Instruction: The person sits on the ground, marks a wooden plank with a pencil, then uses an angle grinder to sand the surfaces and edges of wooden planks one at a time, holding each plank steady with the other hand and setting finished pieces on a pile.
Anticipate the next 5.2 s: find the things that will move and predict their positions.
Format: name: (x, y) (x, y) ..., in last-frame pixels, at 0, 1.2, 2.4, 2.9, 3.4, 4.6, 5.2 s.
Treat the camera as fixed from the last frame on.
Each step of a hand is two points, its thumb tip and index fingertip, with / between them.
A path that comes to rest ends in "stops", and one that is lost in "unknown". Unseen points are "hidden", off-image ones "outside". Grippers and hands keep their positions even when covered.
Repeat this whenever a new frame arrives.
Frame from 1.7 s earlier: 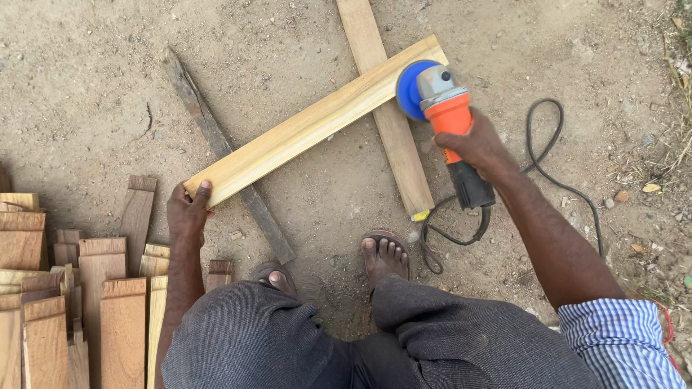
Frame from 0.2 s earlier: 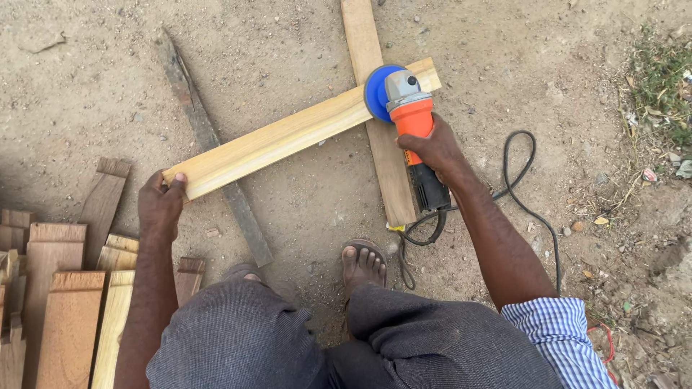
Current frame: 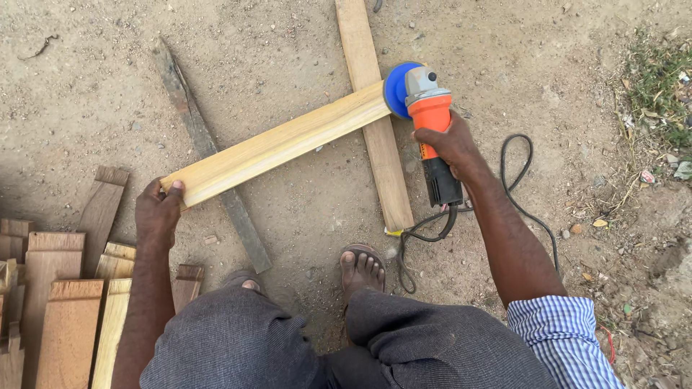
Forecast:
orange angle grinder with blue disc: (431, 121) (455, 129) (441, 141) (410, 142) (354, 163) (410, 137) (459, 131)
left hand: (180, 182)/(175, 179) (180, 181)/(175, 180) (178, 182)/(175, 182) (181, 179)/(178, 177) (181, 182)/(181, 180) (171, 193)/(169, 187) (171, 198)/(166, 197)
right hand: (416, 135)/(425, 120) (435, 143)/(446, 129) (426, 157)/(435, 141) (395, 162)/(408, 139) (342, 181)/(357, 155) (397, 153)/(412, 131) (440, 142)/(452, 128)

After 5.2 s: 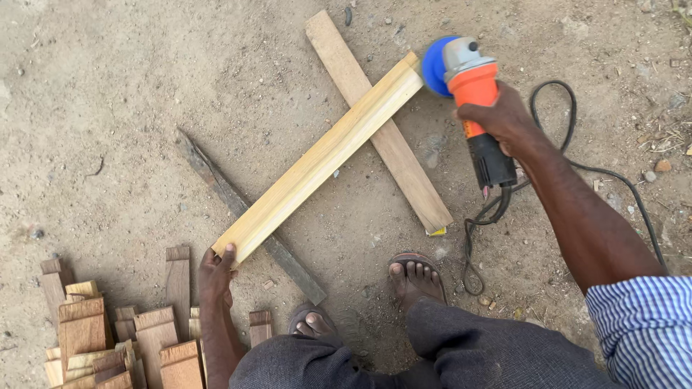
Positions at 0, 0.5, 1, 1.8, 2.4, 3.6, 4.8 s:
orange angle grinder with blue disc: (476, 97) (424, 172) (275, 244) (323, 231) (283, 251) (310, 240) (411, 183)
pale yellow wooden plank: (320, 161) (346, 143) (335, 146) (346, 141) (343, 142) (343, 148) (343, 151)
left hand: (230, 248)/(227, 247) (247, 235)/(232, 227) (243, 226)/(236, 215) (246, 229)/(238, 220) (242, 228)/(237, 217) (247, 239)/(230, 226) (244, 243)/(231, 231)
right hand: (458, 118)/(469, 96) (411, 198)/(412, 162) (281, 274)/(275, 230) (325, 260)/(324, 219) (287, 279)/(281, 234) (312, 269)/(310, 224) (397, 211)/(405, 177)

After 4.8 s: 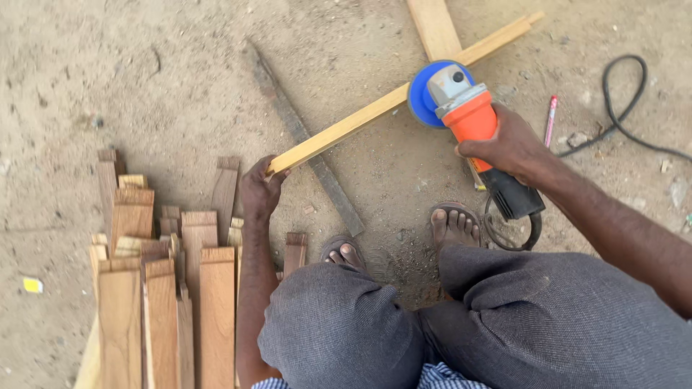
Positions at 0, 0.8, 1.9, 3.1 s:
orange angle grinder with blue disc: (476, 126) (417, 153) (448, 138) (570, 81)
pale yellow wooden plank: (402, 95) (397, 85) (385, 110) (387, 106)
left hand: (289, 170)/(278, 157) (293, 157)/(282, 144) (284, 175)/(273, 160) (275, 183)/(265, 170)
right hand: (458, 151)/(469, 123) (411, 180)/(417, 145) (438, 162)/(453, 130) (545, 101)/(560, 80)

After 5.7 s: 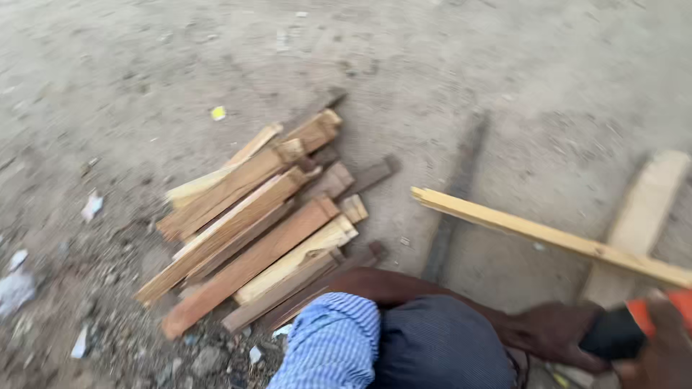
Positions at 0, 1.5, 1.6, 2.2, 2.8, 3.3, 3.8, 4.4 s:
orange angle grinder with blue disc: (654, 322) (584, 278) (612, 297) outside outside outside stops
pale yellow wooden plank: (557, 238) (557, 238) (557, 238) (520, 244) (508, 240) (508, 244) (535, 247) (451, 240)
left hand: (597, 366)/(591, 319) (512, 320)/(536, 280) (544, 340)/(565, 298) (486, 271)/(496, 250) (404, 217)/(403, 206) (394, 206)/(392, 211) (411, 211)/(404, 218) (381, 185)/(372, 190)

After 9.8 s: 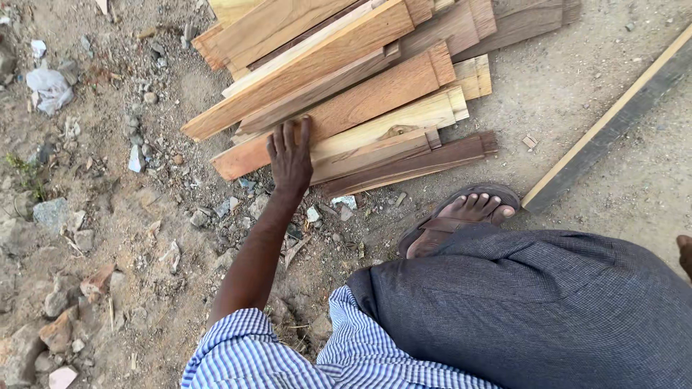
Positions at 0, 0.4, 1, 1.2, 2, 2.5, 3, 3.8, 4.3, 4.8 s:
reddish-brown wooden plank: (337, 112) (329, 126) (615, 199) outside outside outside outside outside outside outside
left hand: (299, 153)/(298, 120) (292, 171)/(277, 136) (563, 183)/(615, 164) (624, 142)/(657, 117) (552, 96)/(574, 70) (541, 110)/(548, 92) (626, 228)/(634, 220) (654, 367)/(652, 319) (615, 329)/(621, 303) (531, 74)/(533, 72)

